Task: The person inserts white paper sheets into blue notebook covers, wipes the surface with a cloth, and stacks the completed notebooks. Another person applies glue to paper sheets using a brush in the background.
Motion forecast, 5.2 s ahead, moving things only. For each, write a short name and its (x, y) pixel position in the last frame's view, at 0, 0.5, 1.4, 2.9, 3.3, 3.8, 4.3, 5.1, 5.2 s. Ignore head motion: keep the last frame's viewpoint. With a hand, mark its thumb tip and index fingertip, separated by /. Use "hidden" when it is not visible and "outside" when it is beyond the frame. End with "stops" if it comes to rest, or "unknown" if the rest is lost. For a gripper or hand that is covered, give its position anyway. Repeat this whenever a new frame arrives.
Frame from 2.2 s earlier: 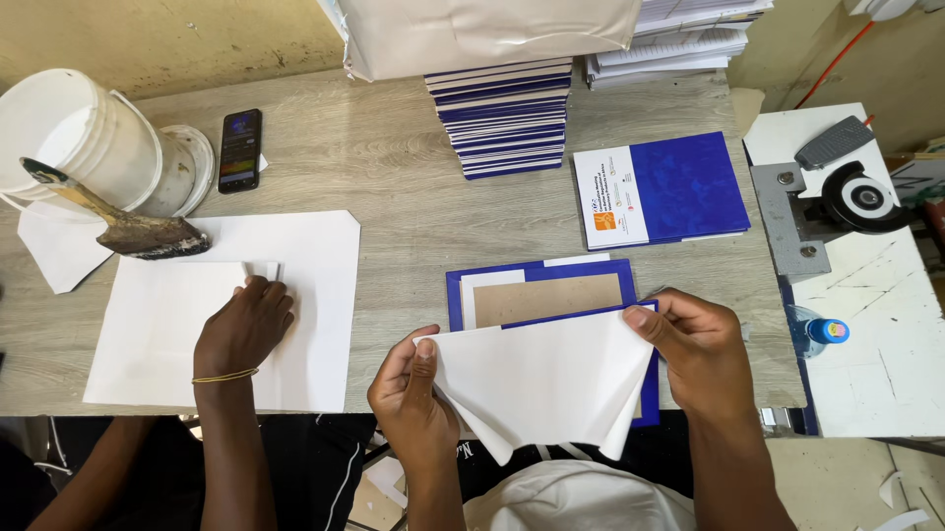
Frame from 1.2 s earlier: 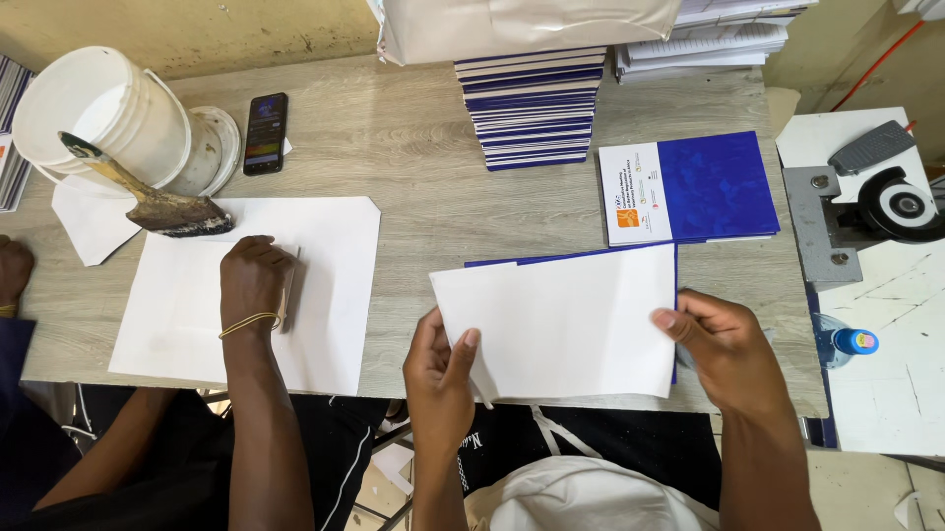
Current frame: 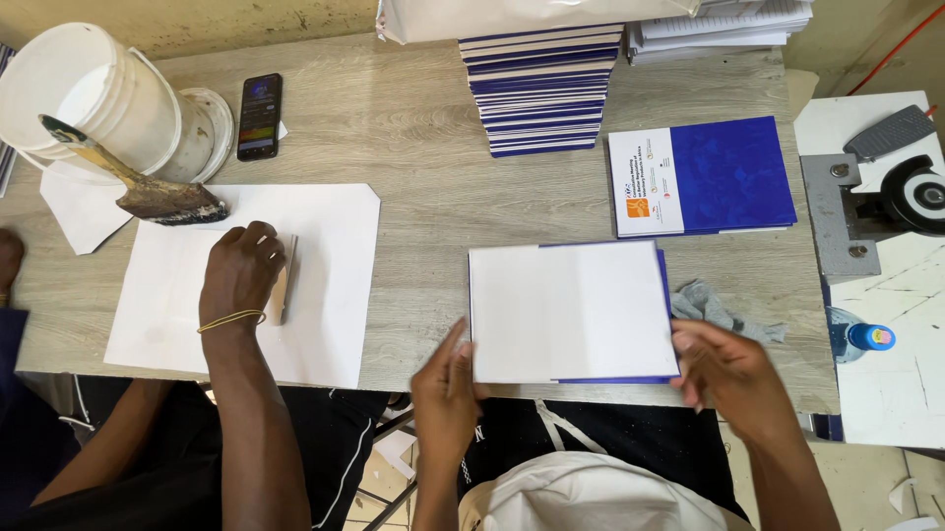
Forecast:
grey wiping cloth: (709, 308) (747, 279) (520, 243) (503, 296) (463, 316) (464, 313) (541, 232) (630, 319) (638, 333)
left hand: (469, 358)/(465, 326) (674, 397)/(642, 329) (625, 378)/(643, 342) (419, 312)/(461, 276) (407, 321)/(468, 280) stops
right hand: (685, 352)/(671, 334) (758, 314)/(794, 322) (566, 260)/(591, 279) (588, 334)/(593, 314) (540, 355)/(542, 344) (556, 348)/(541, 336) (615, 270)/(653, 300) (644, 375)/(679, 398) (638, 380)/(679, 406)

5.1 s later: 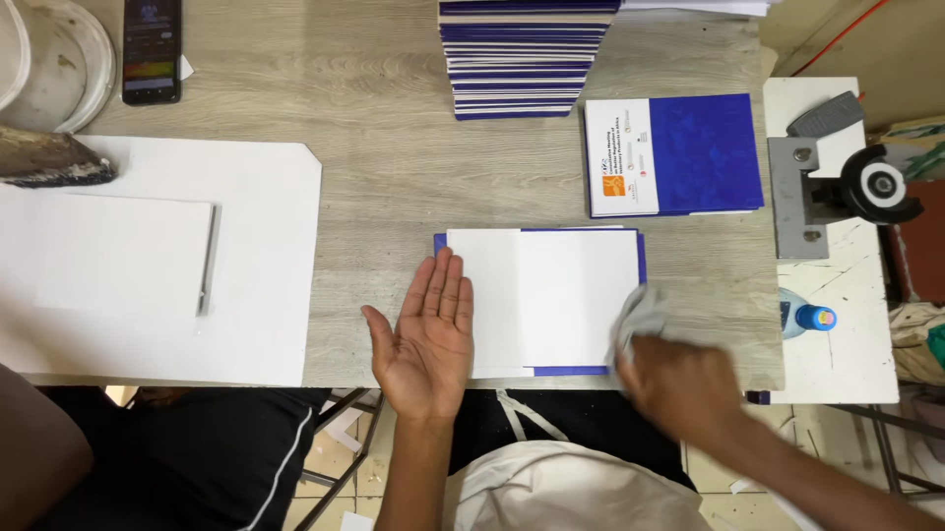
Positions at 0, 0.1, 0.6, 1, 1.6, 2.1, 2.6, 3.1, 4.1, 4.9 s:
blue notebook cover lined with white paper: (543, 299) (543, 299) (543, 299) (543, 294) (559, 295) (584, 315) (549, 283) (588, 275) (664, 151) (707, 140)
grey wiping cloth: (636, 324) (636, 337) (683, 241) (660, 286) (682, 288) stops
small stack of blue printed covers: (672, 156) (672, 156) (672, 156) (672, 156) (672, 156) (672, 156) (672, 156) (672, 156) hidden (715, 148)
left hand: (363, 317)/(431, 269) (368, 313)/(431, 269) (353, 314)/(391, 266) (456, 257)/(446, 228) (424, 240)/(438, 239) (411, 271)/(479, 260) (409, 259)/(428, 248) (491, 321)/(479, 368) (605, 166)/(585, 168) (641, 145)/(646, 103)
right hand: (618, 364)/(651, 385) (613, 369)/(651, 393) (676, 255)/(696, 251) (661, 273)/(653, 251) (684, 262)/(691, 225) (747, 277)/(739, 238) (667, 329)/(642, 311) (722, 308)/(705, 347) (774, 178)/(763, 182) (764, 164)/(782, 134)

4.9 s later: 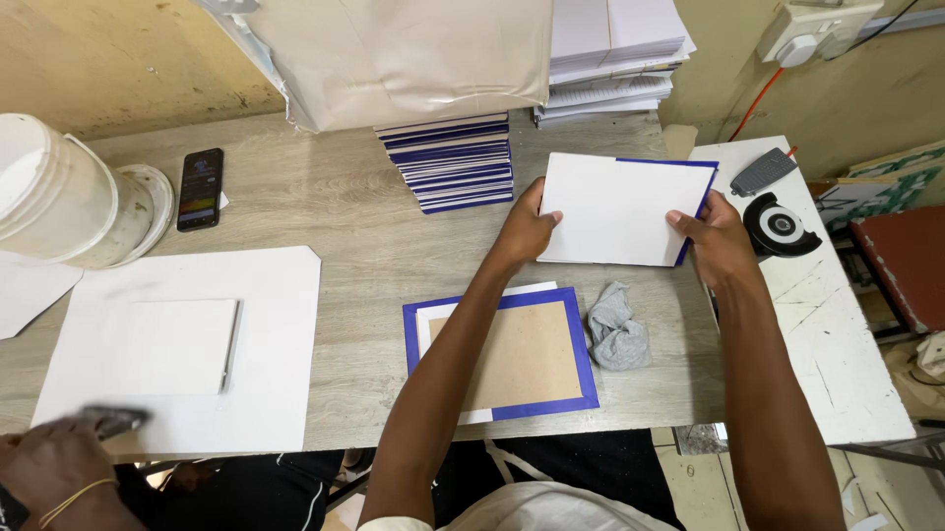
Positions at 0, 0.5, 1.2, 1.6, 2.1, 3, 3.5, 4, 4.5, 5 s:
blue notebook cover lined with white paper: (623, 209) (614, 216) (589, 204) (595, 209) (611, 222) (604, 219) (583, 230) stops
grey wiping cloth: (617, 327) (617, 327) (617, 327) (617, 327) (617, 327) (617, 327) (617, 327) (615, 334) (657, 332) (639, 335)
small stack of blue printed covers: (626, 215) (616, 201) (590, 193) (596, 198) (613, 211) (606, 213) (584, 234) hidden hidden hidden
left hand: (562, 219)/(563, 187) (554, 229)/(537, 195) (549, 226)/(519, 187) (546, 224)/(520, 184) (548, 229)/(536, 194) (545, 222)/(526, 203) (539, 233)/(511, 229) (497, 243)/(483, 238) (393, 391)/(401, 355) (385, 377)/(404, 353)
right hand: (668, 224)/(681, 199) (602, 253)/(711, 201) (619, 254)/(669, 195) (619, 239)/(666, 220) (654, 230)/(686, 205) (646, 231)/(683, 199) (636, 235)/(651, 216) (620, 347)/(619, 333) (675, 336)/(696, 326) (631, 340)/(613, 355)

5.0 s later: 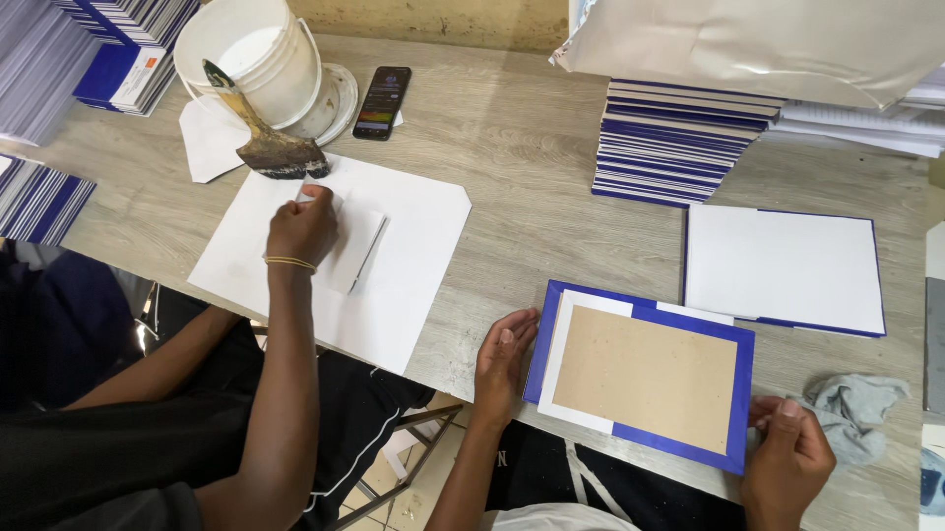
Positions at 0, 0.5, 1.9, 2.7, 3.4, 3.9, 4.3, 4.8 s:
left hand: (511, 339)/(531, 322) (493, 384)/(513, 352) (246, 212)/(263, 192) (253, 225)/(278, 194) stops
right hand: (792, 408)/(757, 414) (766, 401)/(742, 422) (753, 389)/(734, 432) stops

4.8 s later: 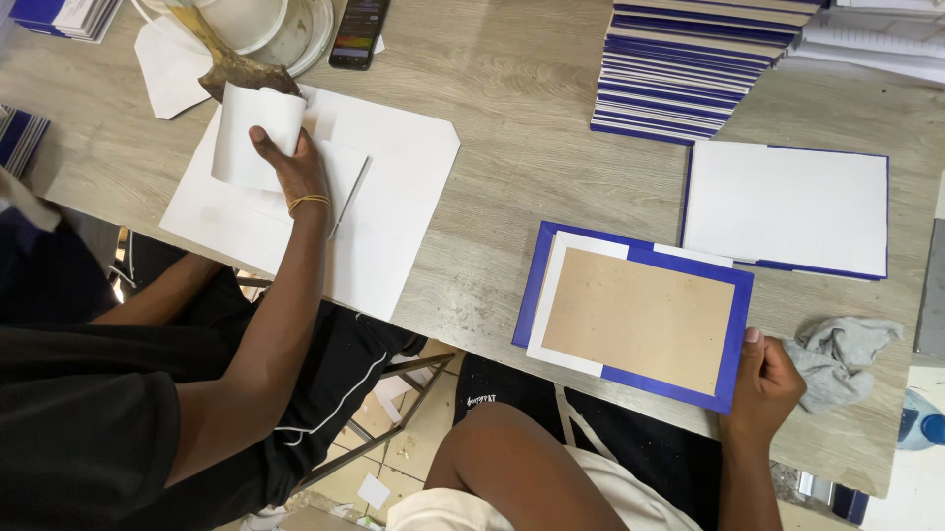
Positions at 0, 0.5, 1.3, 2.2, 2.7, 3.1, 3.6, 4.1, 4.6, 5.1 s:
blue cover with brown cardboard inside: (638, 319) (638, 319) (638, 319) (638, 319) (638, 319) (638, 319) (638, 319) (638, 319) (633, 335) (653, 347)
white paper sheet: (254, 136) (254, 136) (254, 136) (508, 134) (507, 140) (524, 169) (613, 452) (643, 345) (638, 346) (656, 366)
left hand: (231, 177)/(253, 141) (239, 158)/(261, 126) (399, 239)/(399, 255) (492, 119)/(488, 84) (490, 108)/(507, 75) (511, 190)/(509, 170) (586, 391)/(563, 374) (558, 285)/(546, 267) (573, 291)/(554, 253) (565, 307)/(562, 271)
right hand: (758, 337)/(742, 383) (761, 341)/(740, 385) (758, 350)/(745, 397) (761, 348)/(748, 395) (757, 351)/(745, 395) (783, 374)/(784, 369) (650, 426)/(648, 421) (749, 320)/(752, 325) (728, 324)/(742, 316) (793, 342)/(794, 326)

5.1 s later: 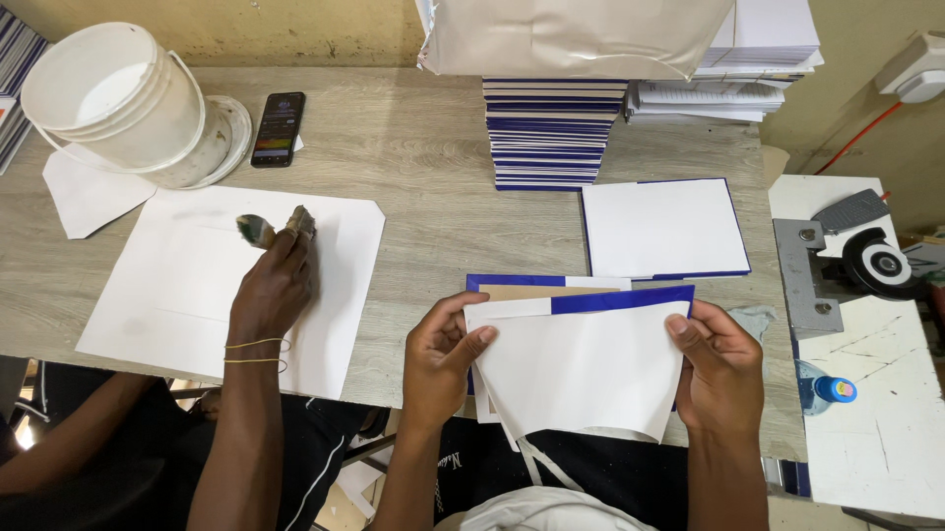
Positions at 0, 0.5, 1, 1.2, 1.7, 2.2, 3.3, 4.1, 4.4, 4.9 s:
blue cover with brown cardboard inside: (576, 358) (587, 371) (603, 384) (601, 387) (604, 392) (601, 394) (589, 400) (564, 385) (569, 386) (571, 333)
white paper sheet: (576, 372) (591, 383) (611, 396) (610, 399) (615, 400) (609, 400) (600, 404) (570, 391) (576, 391) (572, 335)
left hand: (489, 336)/(482, 306) (491, 347)/(490, 324) (509, 354)/(508, 340) (503, 353)/(504, 342) (506, 359)/(510, 356) (496, 355)/(505, 359) (521, 360)/(528, 360) (477, 336)/(487, 345) (476, 333)/(491, 339) (468, 295)/(474, 292)
right hand: (681, 328)/(680, 316) (706, 331)/(706, 354) (728, 337)/(717, 360) (726, 341)/(718, 365) (730, 349)/(722, 372) (725, 348)/(718, 380) (715, 349)/(678, 352) (662, 358)/(685, 338) (676, 344)/(700, 393) (664, 385)/(659, 414)

